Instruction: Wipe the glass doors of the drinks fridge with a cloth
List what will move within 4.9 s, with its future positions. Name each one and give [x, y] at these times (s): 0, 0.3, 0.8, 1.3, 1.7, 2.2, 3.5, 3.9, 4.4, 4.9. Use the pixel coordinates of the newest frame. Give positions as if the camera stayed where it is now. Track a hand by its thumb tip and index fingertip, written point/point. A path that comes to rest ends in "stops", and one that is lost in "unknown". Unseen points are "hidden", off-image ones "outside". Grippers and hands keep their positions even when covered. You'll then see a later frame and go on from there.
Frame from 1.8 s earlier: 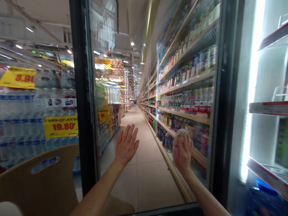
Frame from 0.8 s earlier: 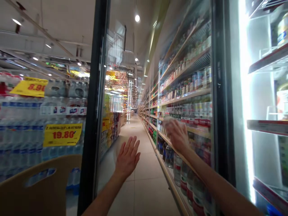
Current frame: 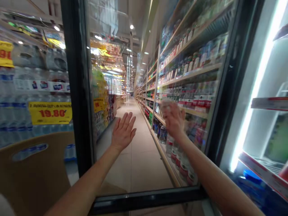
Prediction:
crumpled off-white cloth: [169, 110] [150, 124] [175, 116] [181, 96] [193, 47] [183, 3] [154, 14] outside outside outside
left hand: [134, 128]/[136, 116] [135, 127]/[136, 116] [137, 124]/[137, 113] [136, 119]/[137, 110] [124, 109]/[120, 93] [133, 74]/[131, 54] [118, 29]/[118, 7] [122, 7]/outside outside outside
right hand: [167, 116]/[162, 106] [158, 128]/[151, 121] [167, 126]/[168, 116] [175, 108]/[176, 99] [188, 68]/[186, 58] [178, 22]/[174, 18] [162, 16]/[152, 12] outside outside outside

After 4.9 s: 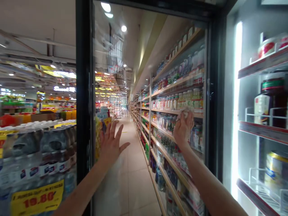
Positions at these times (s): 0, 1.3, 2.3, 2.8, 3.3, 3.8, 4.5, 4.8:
crumpled off-white cloth: [186, 115] [178, 123] [140, 132] [151, 119] [106, 98] [142, 135] [133, 91] [129, 84]
left hand: [127, 140]/[122, 125] [128, 144]/[123, 127] [127, 145]/[121, 130] [158, 135]/[152, 120] [121, 108]/[125, 100] [139, 139]/[149, 134] [144, 102]/[148, 93] [142, 94]/[145, 85]
right hand: [176, 123]/[177, 114] [167, 131]/[168, 121] [149, 135]/[141, 131] [159, 132]/[155, 120] [159, 135]/[162, 121] [159, 135]/[159, 123] [164, 134]/[170, 122] [164, 135]/[168, 123]

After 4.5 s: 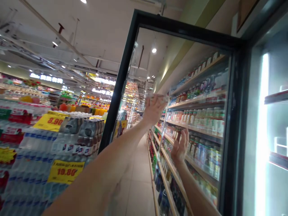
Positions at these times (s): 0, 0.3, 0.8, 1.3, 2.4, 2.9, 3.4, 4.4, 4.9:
crumpled off-white cloth: [157, 101] [155, 95] [144, 129] [137, 134] [150, 124] [159, 139] [181, 121] [186, 139] [167, 158]
left hand: [164, 110]/[169, 105] [164, 105]/[167, 98] [143, 137]/[151, 133] [138, 147]/[146, 142] [143, 150]/[138, 131] [138, 151]/[135, 135] [137, 149]/[134, 135] [140, 153]/[135, 134] [140, 157]/[137, 143]
right hand: [178, 142]/[185, 132] [177, 142]/[183, 132] [174, 142]/[178, 132] [175, 142]/[177, 132] [148, 140]/[149, 131] [166, 145]/[164, 143] [179, 128]/[176, 122] [178, 147]/[180, 138] [169, 169]/[166, 158]

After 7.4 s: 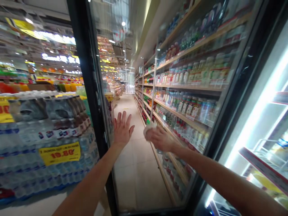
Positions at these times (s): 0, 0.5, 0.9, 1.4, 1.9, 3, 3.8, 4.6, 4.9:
crumpled off-white cloth: [151, 132] [187, 125] [192, 126] [202, 116] [175, 107] [198, 78] [137, 99] [131, 103] [128, 104]
left hand: [133, 126]/[131, 116] [132, 129]/[131, 118] [132, 131]/[130, 120] [131, 132]/[131, 121] [130, 133]/[130, 123] [128, 135]/[131, 125] [129, 93]/[121, 76] unknown
right hand: [157, 135]/[149, 131] [182, 133]/[179, 125] [180, 135]/[181, 125] [182, 125]/[186, 114] [172, 117]/[173, 106] [181, 91]/[181, 78] [179, 101]/[181, 88] [177, 105]/[177, 92] [176, 105]/[176, 93]

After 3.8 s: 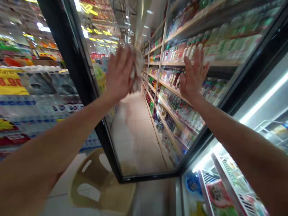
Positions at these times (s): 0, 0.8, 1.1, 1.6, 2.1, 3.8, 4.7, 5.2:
crumpled off-white cloth: [134, 69] [128, 72] [124, 74] [153, 106] [157, 49] [162, 73] [148, 73] [159, 61]
right hand: [181, 73]/[185, 57] [178, 78]/[180, 62] [177, 78]/[178, 64] [178, 77]/[178, 63] [181, 76]/[187, 57] [195, 80]/[209, 62] [194, 80]/[205, 63] [160, 71]/[158, 70]

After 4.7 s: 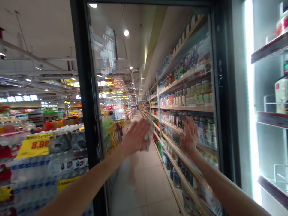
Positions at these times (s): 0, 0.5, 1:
crumpled off-white cloth: [144, 134] [150, 125] [163, 124]
left hand: [144, 134]/[147, 121] [134, 146]/[127, 128] [130, 154]/[129, 137]
right hand: [181, 132]/[183, 121] [152, 133]/[152, 129] [155, 131]/[158, 123]

